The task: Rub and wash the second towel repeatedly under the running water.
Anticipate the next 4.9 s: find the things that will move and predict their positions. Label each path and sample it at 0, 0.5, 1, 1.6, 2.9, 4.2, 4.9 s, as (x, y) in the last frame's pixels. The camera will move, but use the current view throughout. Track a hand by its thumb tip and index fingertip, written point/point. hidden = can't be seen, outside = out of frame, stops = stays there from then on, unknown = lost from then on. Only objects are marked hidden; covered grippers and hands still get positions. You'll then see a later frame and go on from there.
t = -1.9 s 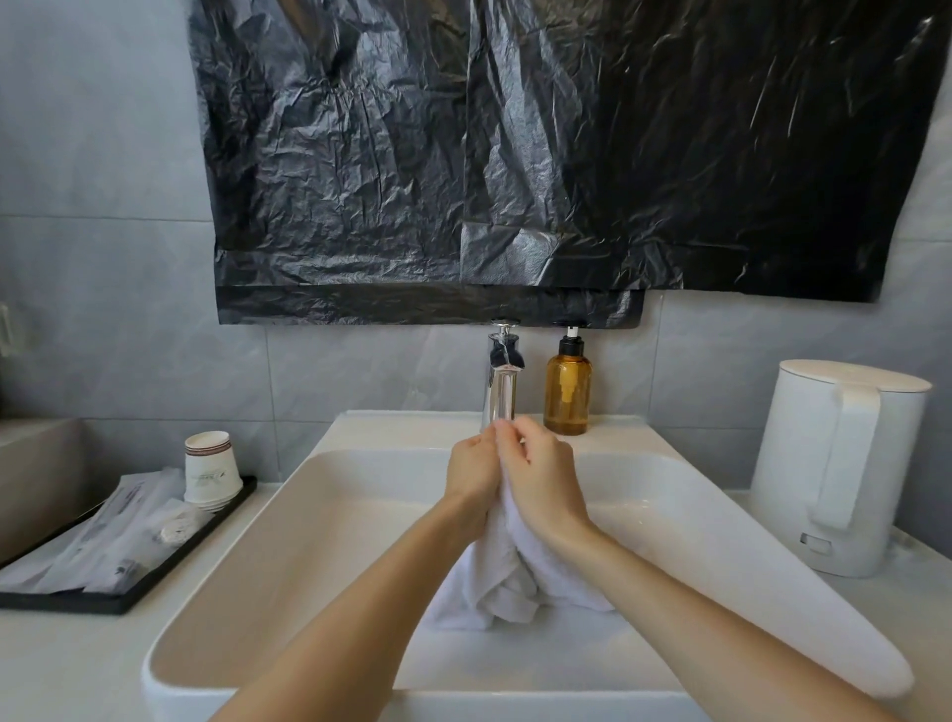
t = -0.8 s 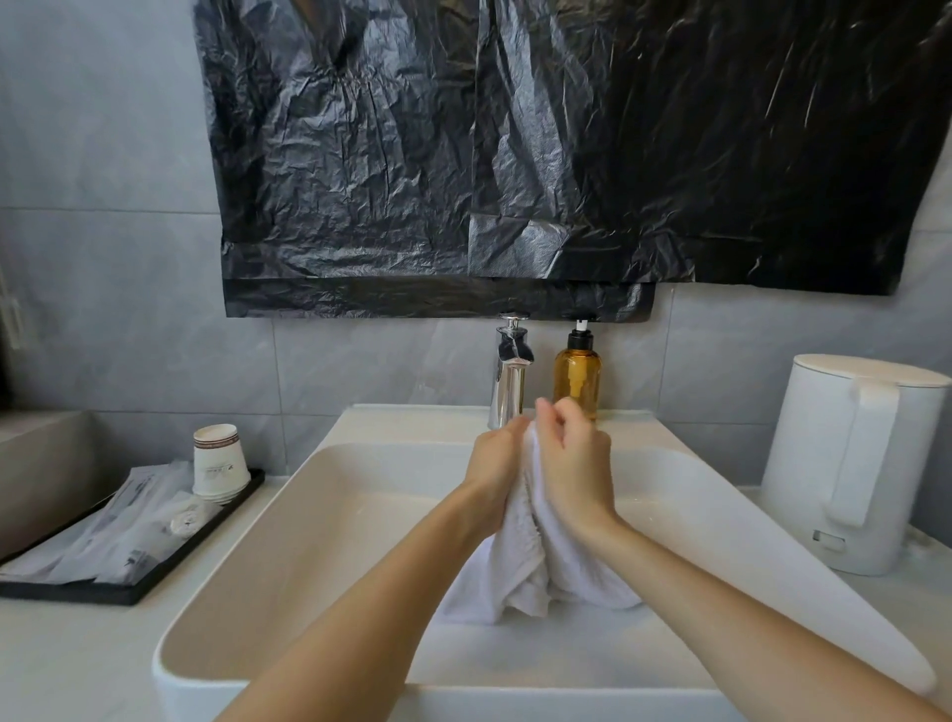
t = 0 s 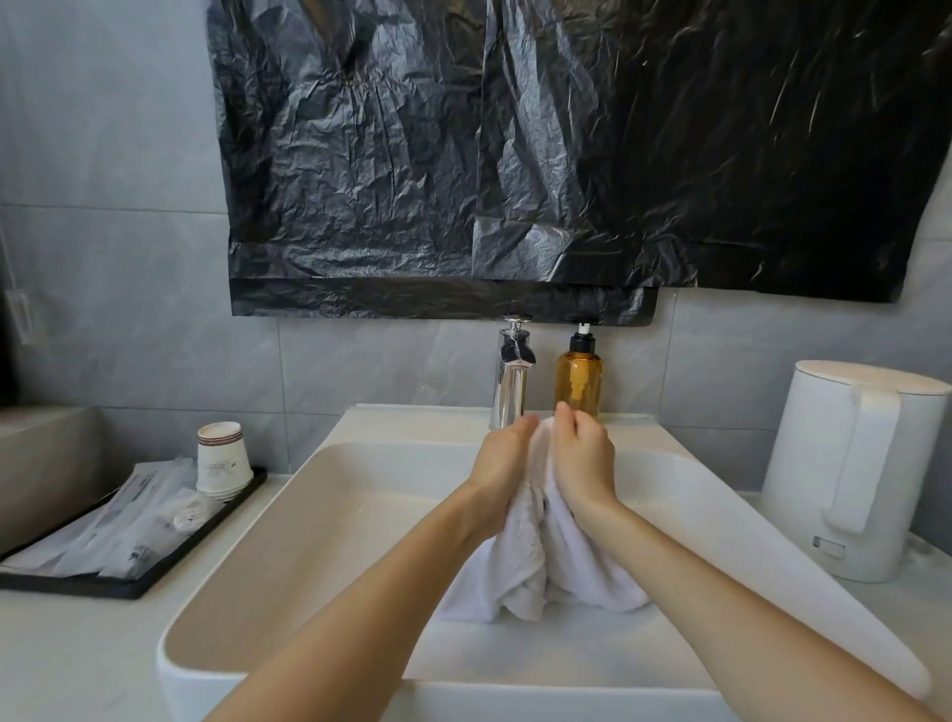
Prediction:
left hand: (528, 419)/(551, 446) (517, 423)/(539, 444) (514, 407)/(543, 429) (508, 411)/(536, 432) (516, 411)/(544, 437) (524, 413)/(546, 441) (528, 411)/(559, 434)
right hand: (560, 399)/(547, 434) (536, 402)/(539, 442) (526, 409)/(533, 450) (520, 420)/(529, 460) (542, 402)/(546, 438) (522, 416)/(534, 450) (556, 390)/(556, 425)

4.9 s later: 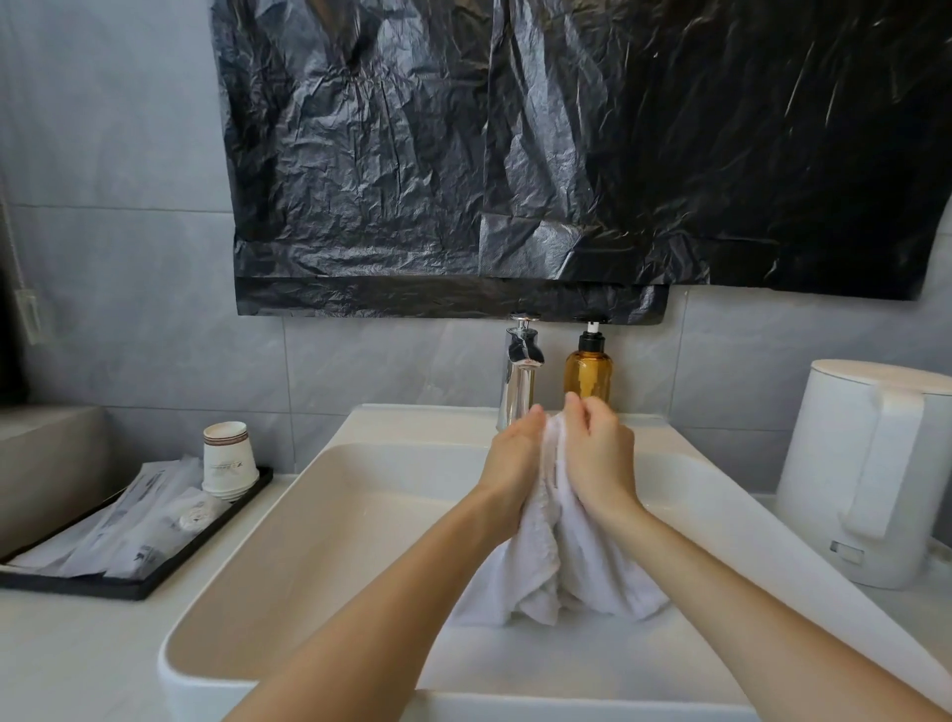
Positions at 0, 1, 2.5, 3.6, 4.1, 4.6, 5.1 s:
white towel: (556, 548) (540, 563) (581, 493) (546, 561) (570, 549) (569, 542) (557, 540)
left hand: (536, 413)/(568, 436) (534, 417)/(551, 441) (530, 410)/(537, 434) (514, 409)/(542, 450) (537, 416)/(566, 454) (544, 408)/(575, 442) (535, 410)/(564, 445)
right hand: (566, 391)/(565, 427) (530, 416)/(545, 454) (656, 355)/(647, 396) (527, 425)/(530, 467) (566, 402)/(568, 446) (576, 393)/(571, 435) (549, 403)/(556, 451)

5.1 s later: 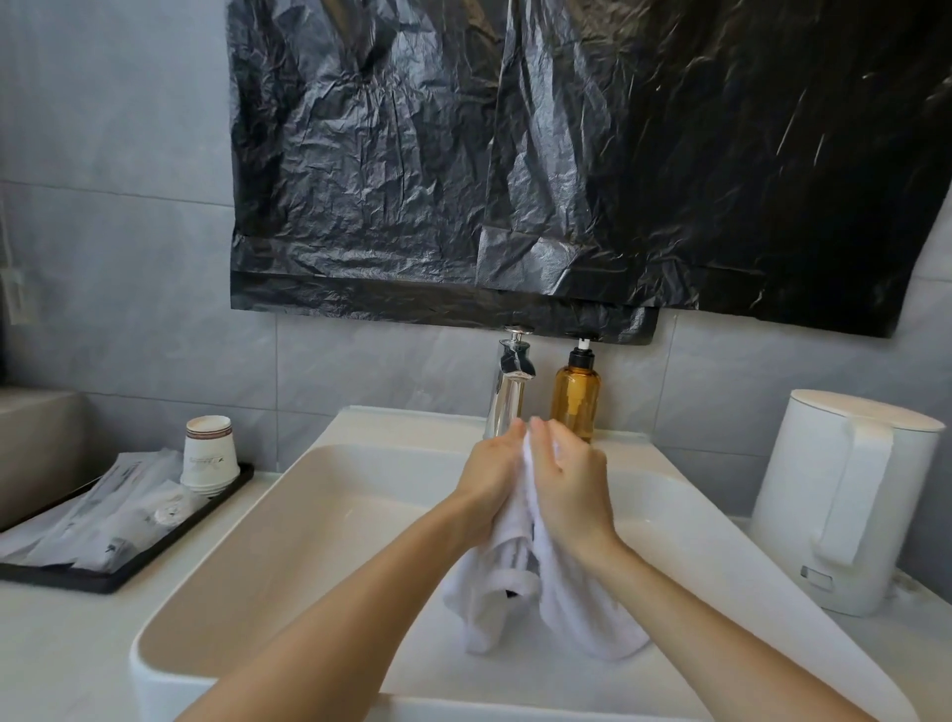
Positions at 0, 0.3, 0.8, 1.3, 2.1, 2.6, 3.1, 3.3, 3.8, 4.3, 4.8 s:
white towel: (538, 554) (543, 557) (534, 568) (544, 561) (549, 563) (548, 562) (538, 568) (531, 574) (542, 565) stops
left hand: (524, 423)/(550, 459) (525, 421)/(555, 459) (518, 421)/(545, 455) (530, 424)/(558, 459) (534, 423)/(559, 454) (531, 441)/(555, 458) (521, 440)/(544, 456) (520, 443)/(538, 463) (526, 440)/(545, 460) stops
right hand: (538, 417)/(542, 465) (555, 412)/(559, 458) (537, 425)/(543, 470) (557, 409)/(560, 455) (560, 406)/(567, 452) (559, 408)/(557, 452) (538, 423)/(539, 466) (527, 433)/(529, 476) (554, 414)/(548, 455) (559, 410)/(551, 450) (544, 418)/(539, 459)

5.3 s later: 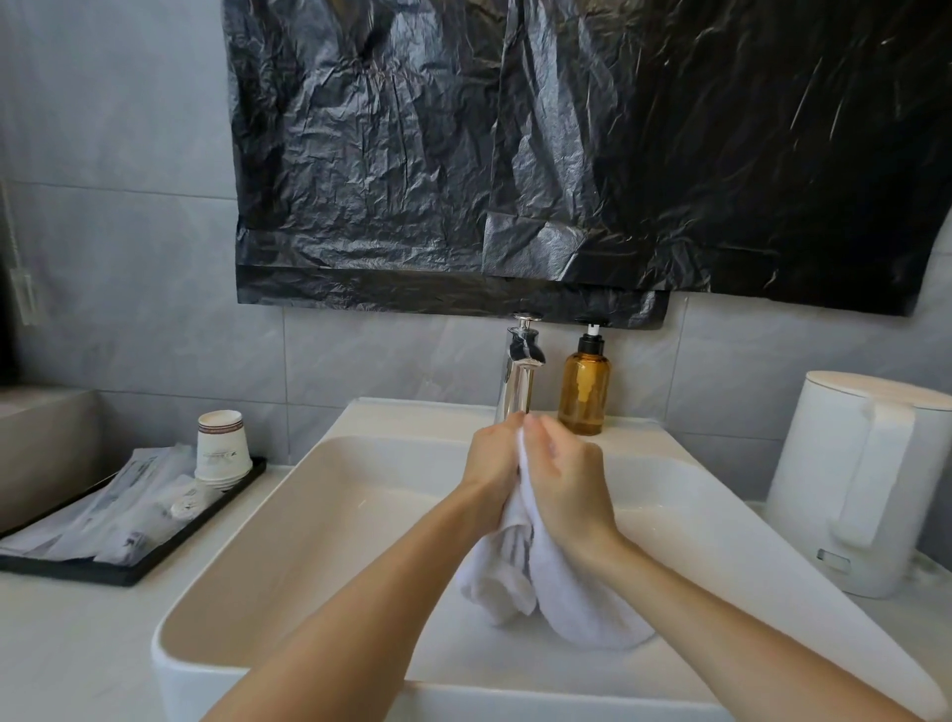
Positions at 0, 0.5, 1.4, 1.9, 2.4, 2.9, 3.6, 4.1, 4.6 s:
white towel: (538, 563) (541, 560) (544, 565) (552, 548) (549, 548) (540, 561) (555, 545) (553, 545) (543, 558)
left hand: (526, 426)/(541, 442) (529, 428)/(544, 444) (534, 433)/(545, 447) (530, 404)/(563, 435) (525, 397)/(556, 436) (521, 399)/(546, 433) (525, 401)/(560, 433) (521, 401)/(553, 431) (517, 400)/(545, 431)
right hand: (535, 414)/(537, 459) (545, 413)/(536, 450) (540, 416)/(539, 459) (558, 398)/(557, 443) (560, 394)/(551, 438) (539, 414)/(535, 456) (566, 394)/(563, 434) (560, 393)/(553, 430) (541, 409)/(538, 449)

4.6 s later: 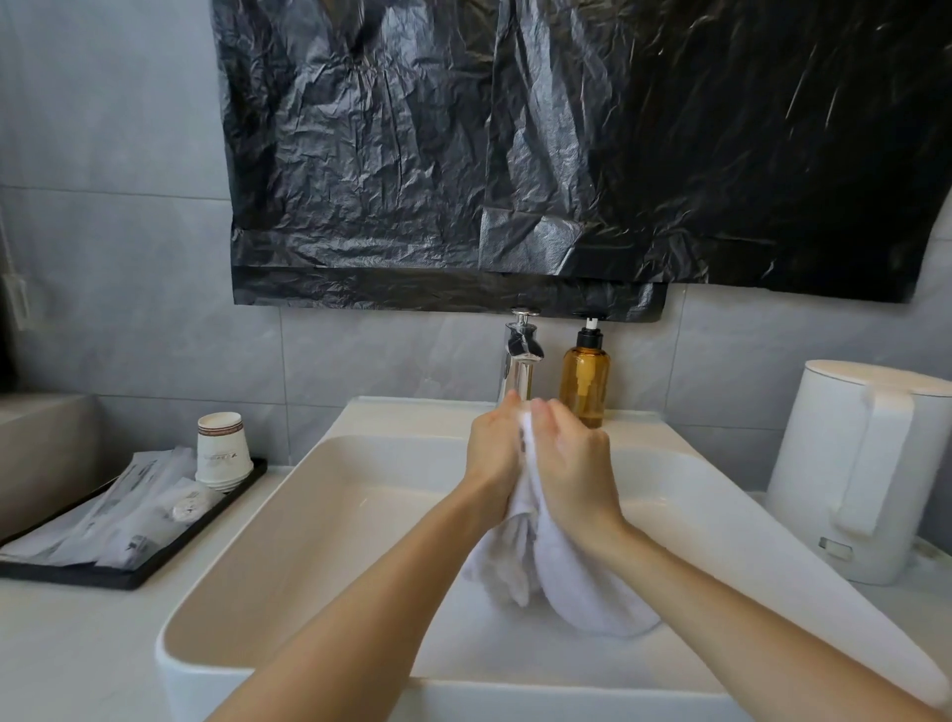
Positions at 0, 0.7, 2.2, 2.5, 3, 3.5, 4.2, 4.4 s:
right hand: (540, 404)/(538, 445) (562, 395)/(558, 432) (534, 401)/(539, 442) (542, 399)/(544, 441) (549, 394)/(549, 437) (564, 382)/(558, 423) (530, 402)/(528, 446) (559, 389)/(552, 427)

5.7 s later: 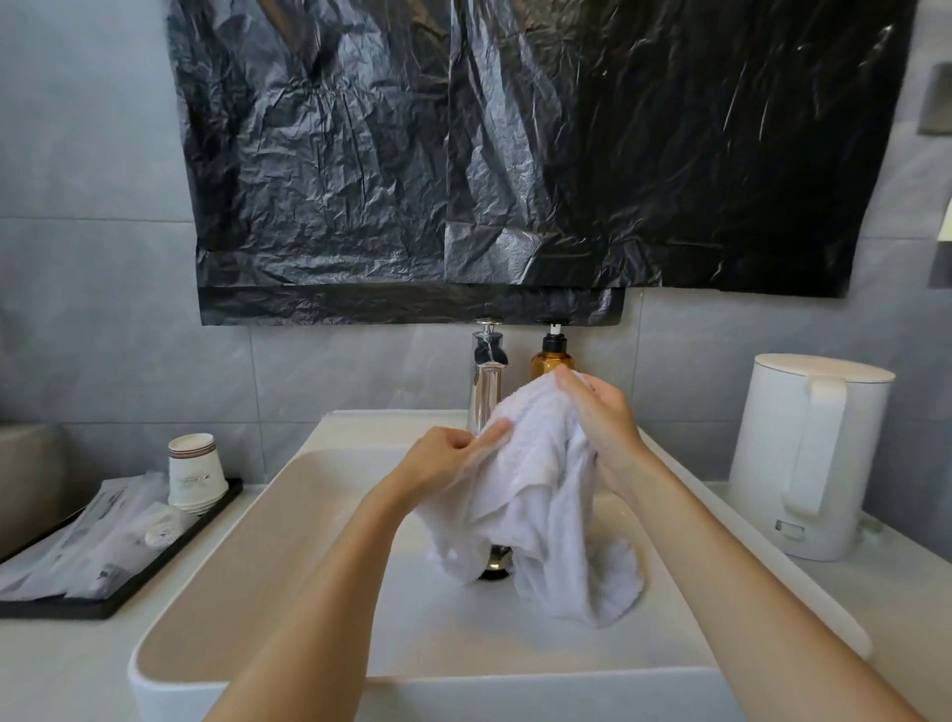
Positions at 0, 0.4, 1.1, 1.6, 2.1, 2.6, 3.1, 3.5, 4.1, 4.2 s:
white towel: (535, 491) (540, 483) (519, 505) (524, 547) (521, 551) (510, 555) (514, 549) (516, 547) (526, 543) (514, 551)
left hand: (514, 417)/(458, 449) (485, 431)/(471, 423) (420, 389)/(433, 419) (505, 405)/(524, 444) (499, 409)/(535, 440) (487, 399)/(520, 430) (494, 401)/(526, 435) (488, 399)/(520, 434) (499, 405)/(527, 435) (494, 405)/(522, 437)
right hand: (552, 366)/(554, 396) (600, 368)/(607, 406) (540, 404)/(536, 436) (527, 402)/(522, 440) (531, 394)/(527, 433) (504, 412)/(511, 449) (516, 402)/(512, 439) (511, 394)/(514, 432) (536, 385)/(524, 421) (515, 400)/(509, 435)

